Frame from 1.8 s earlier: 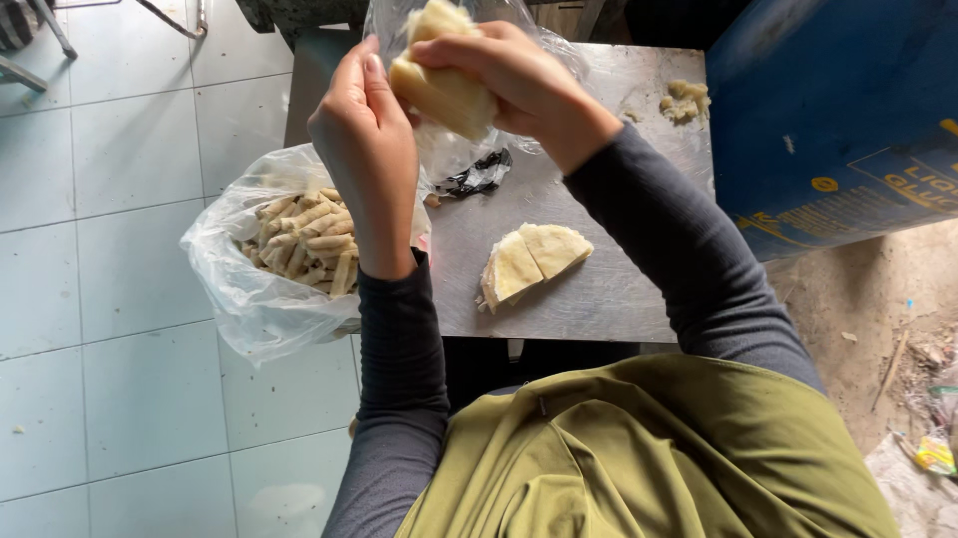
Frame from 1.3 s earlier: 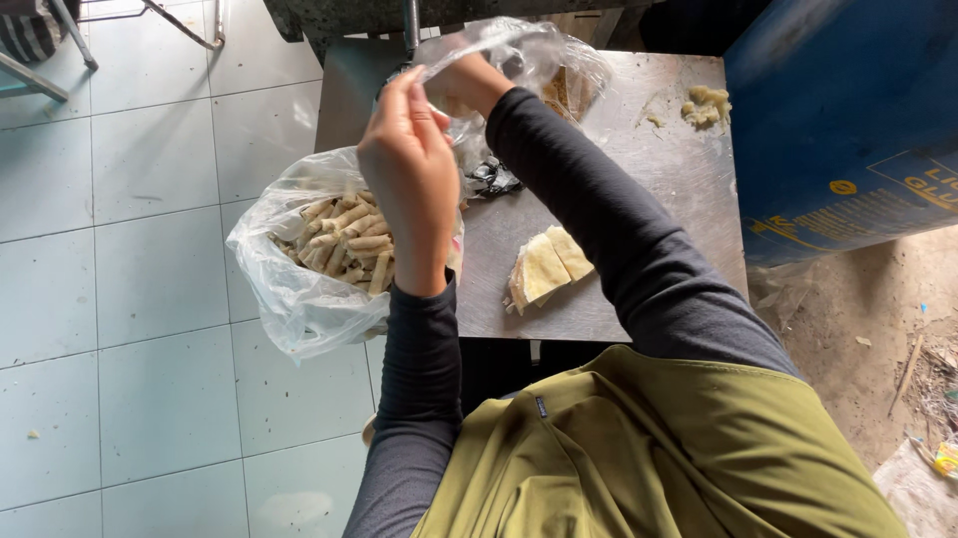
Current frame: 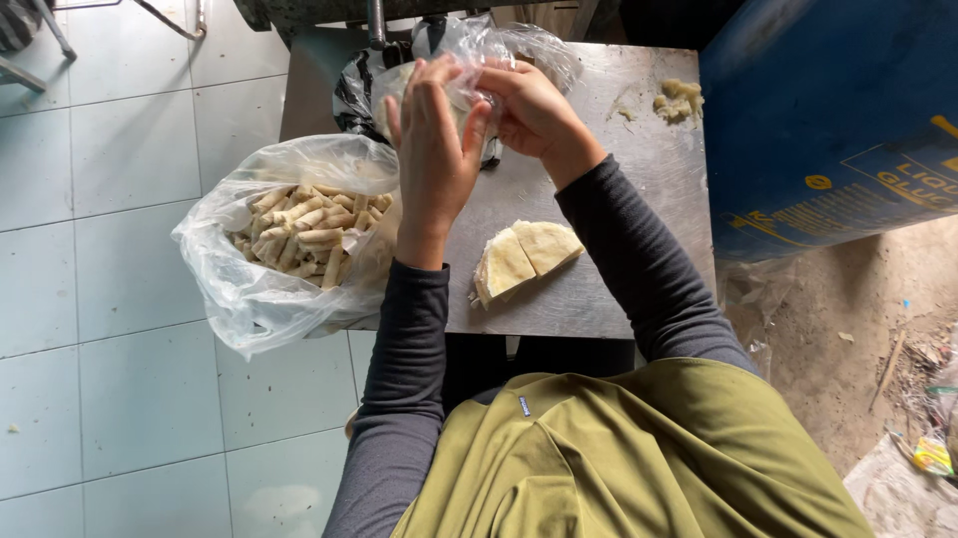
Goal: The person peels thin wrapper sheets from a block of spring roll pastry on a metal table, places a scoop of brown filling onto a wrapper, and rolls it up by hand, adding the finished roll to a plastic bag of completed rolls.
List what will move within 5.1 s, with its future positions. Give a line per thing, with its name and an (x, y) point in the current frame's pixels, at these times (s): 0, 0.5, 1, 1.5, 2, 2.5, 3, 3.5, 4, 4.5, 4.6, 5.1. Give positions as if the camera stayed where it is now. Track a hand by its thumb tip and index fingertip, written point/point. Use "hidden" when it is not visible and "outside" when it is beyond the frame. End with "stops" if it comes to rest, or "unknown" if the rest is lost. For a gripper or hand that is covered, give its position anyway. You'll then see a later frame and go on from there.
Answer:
small clear plastic bag: (446, 87) (409, 118) (417, 140) (431, 135) stops
stack of pale pastry wrappers: (503, 265) (503, 265) (503, 265) (505, 257) (503, 265) (468, 196) (461, 191) stops
stack of pale pastry wrappers: (548, 245) (548, 245) (548, 245) (542, 243) (575, 230) (616, 217) (535, 226) (734, 148) (751, 179) (546, 162) stops
left hand: (476, 107)/(449, 75) (429, 134)/(401, 117) (500, 221)/(491, 202) (520, 267)/(486, 245) (522, 266)/(499, 227) (475, 191)/(459, 173) (521, 170)/(496, 133) (460, 182)/(447, 162) (542, 159)/(537, 143) (491, 147)/(558, 148) (489, 145)/(557, 143) (548, 166)/(577, 165)
right hand: (476, 66)/(463, 69) (437, 157)/(429, 128) (426, 166)/(409, 139) (546, 259)/(549, 221) (566, 244)/(558, 220) (611, 224)/(603, 199) (544, 246)/(532, 213) (704, 142)/(721, 137) (729, 177)/(749, 173) (558, 160)/(571, 132) (558, 161)/(570, 129) (566, 187)/(566, 164)

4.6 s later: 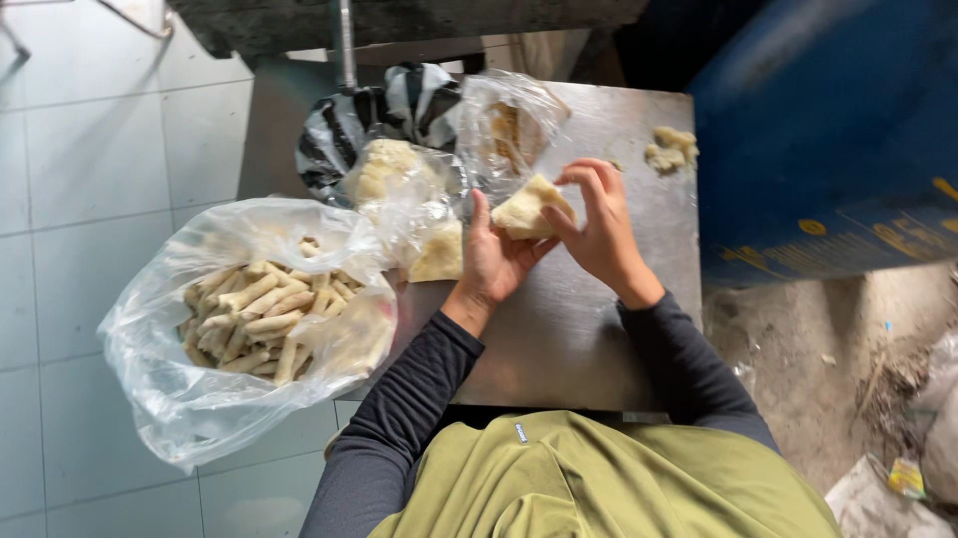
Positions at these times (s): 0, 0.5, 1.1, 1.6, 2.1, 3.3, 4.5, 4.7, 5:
stack of pale pastry wrappers: (531, 209) (534, 209) (543, 229) (542, 226) (545, 226) stops
thin pastry wrapper sheet: hidden hidden (592, 201) (604, 179) (601, 190) (607, 193) hidden hidden hidden
thin pastry wrapper sheet: hidden hidden hidden hidden hidden (562, 227) (601, 199) stops
left hand: (470, 190)/(543, 188) (533, 218)/(564, 212) (553, 232)/(561, 223) (542, 225)/(555, 218) (537, 223)/(556, 218) (544, 234)/(560, 230) (533, 228)/(552, 224) (534, 228)/(552, 224) (518, 220)/(556, 223)
right hand: (543, 212)/(556, 181) (551, 239)/(552, 215) (606, 196)/(601, 191) (602, 199)/(597, 194) (594, 210)/(593, 201) (573, 234)/(569, 229) (608, 219)/(597, 216) (608, 220)/(596, 216) (600, 230)/(592, 204)

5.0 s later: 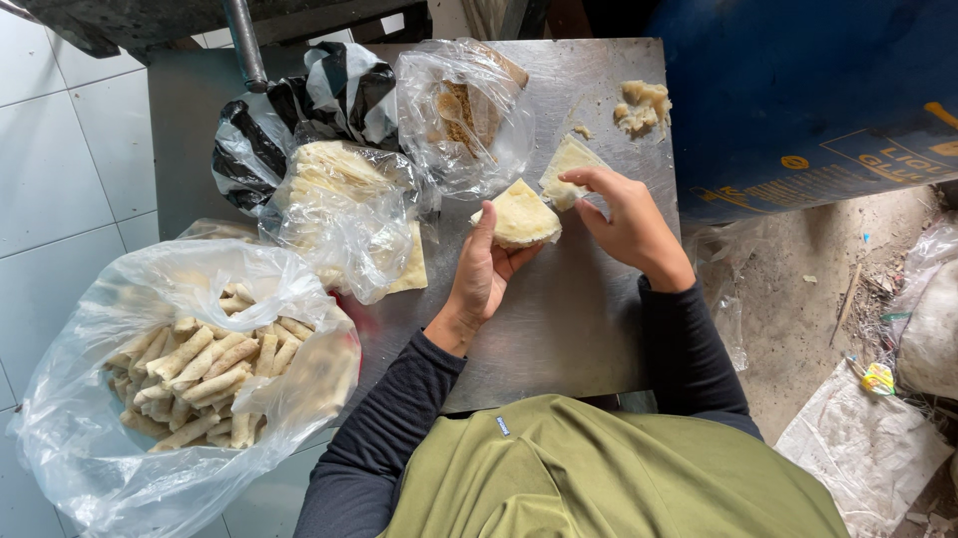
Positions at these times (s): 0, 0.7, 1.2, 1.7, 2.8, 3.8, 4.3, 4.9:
thin pastry wrapper sheet: hidden hidden (560, 191) (568, 174) (577, 169) (577, 169) (577, 169) hidden
thin pastry wrapper sheet: hidden hidden hidden hidden hidden hidden (552, 200) (571, 177)
left hand: (483, 205)/(525, 199) (478, 209)/(535, 203) (516, 218)/(532, 211) (501, 211)/(518, 200) (472, 207)/(532, 200) (542, 238)/(542, 211) (522, 218)/(529, 208) (501, 209)/(514, 201)
right hand: (573, 204)/(561, 177) (539, 227)/(535, 213) (575, 188)/(565, 184) (580, 189)/(572, 185) (534, 249)/(536, 215) (553, 217)/(549, 214) (566, 201)/(557, 194) (586, 202)/(575, 193)

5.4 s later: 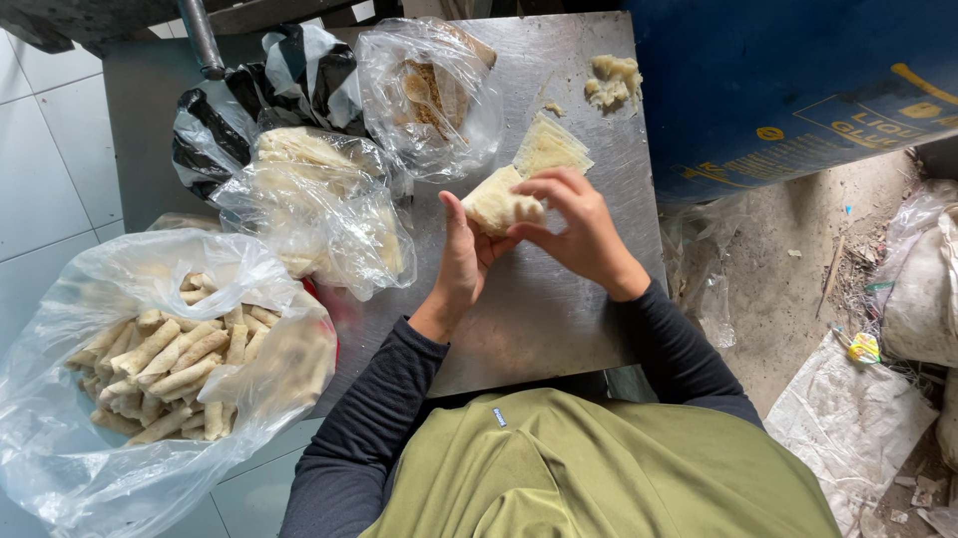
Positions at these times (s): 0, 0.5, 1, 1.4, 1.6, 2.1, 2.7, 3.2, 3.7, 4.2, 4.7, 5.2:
thin pastry wrapper sheet: hidden hidden hidden (603, 142) (546, 159) (549, 159) (552, 158) hidden hidden hidden hidden hidden
thin pastry wrapper sheet: hidden hidden hidden hidden hidden hidden hidden (554, 174) (545, 163) (547, 160) (613, 144) (548, 166)
left hand: (442, 196)/(513, 185) (502, 205)/(522, 199) (500, 204)/(520, 198) (478, 195)/(505, 186) (468, 192)/(492, 180) (469, 192)/(493, 183) (493, 207)/(523, 199) (481, 203)/(511, 189) (453, 194)/(483, 181) stops
right hand: (516, 226)/(520, 192) (530, 211)/(529, 208) (519, 219)/(523, 210) (620, 134)/(618, 130) (573, 172)/(562, 166) (558, 195)/(543, 187) (517, 224)/(519, 207) (584, 168)/(576, 161) (558, 187)/(548, 181) (552, 200)/(538, 194) (604, 149)/(599, 143) (557, 197)/(544, 196)

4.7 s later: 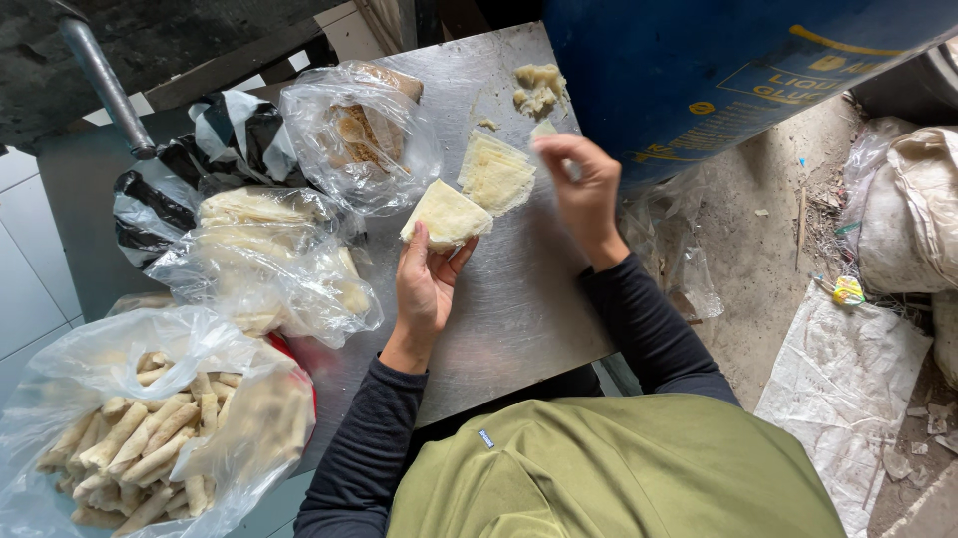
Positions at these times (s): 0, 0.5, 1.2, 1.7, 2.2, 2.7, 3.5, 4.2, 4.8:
stack of pale pastry wrappers: (446, 217) (446, 218) (445, 221) (455, 222) (449, 227) (434, 222) (465, 227) (445, 222) (442, 221)
thin pastry wrapper sheet: (551, 146) (494, 178) (494, 178) (497, 173) hidden hidden hidden hidden hidden
thin pastry wrapper sheet: hidden hidden hidden hidden hidden hidden hidden (556, 141) (497, 194)
left hand: (415, 222)/(441, 203) (414, 225)/(442, 206) (412, 227)/(442, 207) (442, 233)/(467, 216) (439, 227)/(455, 213) (419, 225)/(436, 210) (415, 230)/(476, 213) (438, 227)/(453, 214) (434, 225)/(448, 211)
right hand: (544, 153)/(537, 149) (509, 206)/(497, 207) (506, 218)/(491, 211) (475, 236)/(473, 224) (521, 180)/(513, 173) (510, 211)/(506, 209) (485, 257)/(480, 231) (545, 158)/(542, 154) (520, 225)/(512, 222)

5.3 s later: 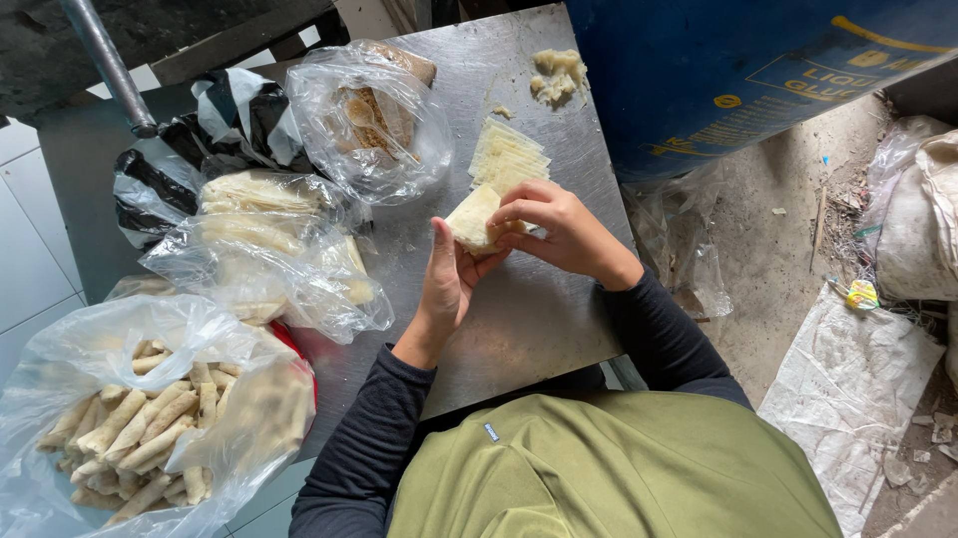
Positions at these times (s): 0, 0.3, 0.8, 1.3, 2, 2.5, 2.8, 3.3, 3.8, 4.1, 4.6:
stack of pale pastry wrappers: (476, 220) (477, 227) (473, 234) (447, 218) (479, 219) (484, 226) (456, 214) (451, 214) (486, 220) (493, 224) (499, 231)
thin pastry wrapper sheet: hidden hidden (537, 178) (512, 194) (515, 187) (515, 187) (515, 187) hidden hidden hidden hidden
thin pastry wrapper sheet: hidden hidden hidden hidden hidden hidden (567, 141) (517, 202) hidden hidden hidden
left hand: (435, 222)/(486, 204) (497, 240)/(501, 220) (480, 222)/(485, 211) (439, 213)/(450, 202) (432, 222)/(491, 201) (494, 235)/(486, 202) (455, 217)/(466, 203) (451, 218)/(461, 203) (438, 221)/(487, 195) (485, 233)/(495, 199) (503, 236)/(505, 206)
right hand: (501, 241)/(496, 221) (495, 238)/(491, 216) (547, 163)/(544, 162) (530, 219)/(526, 223) (500, 248)/(498, 223) (507, 232)/(506, 222) (562, 157)/(558, 153) (539, 231)/(533, 226) (505, 249)/(508, 215) (505, 242)/(504, 227) (516, 226)/(515, 218)

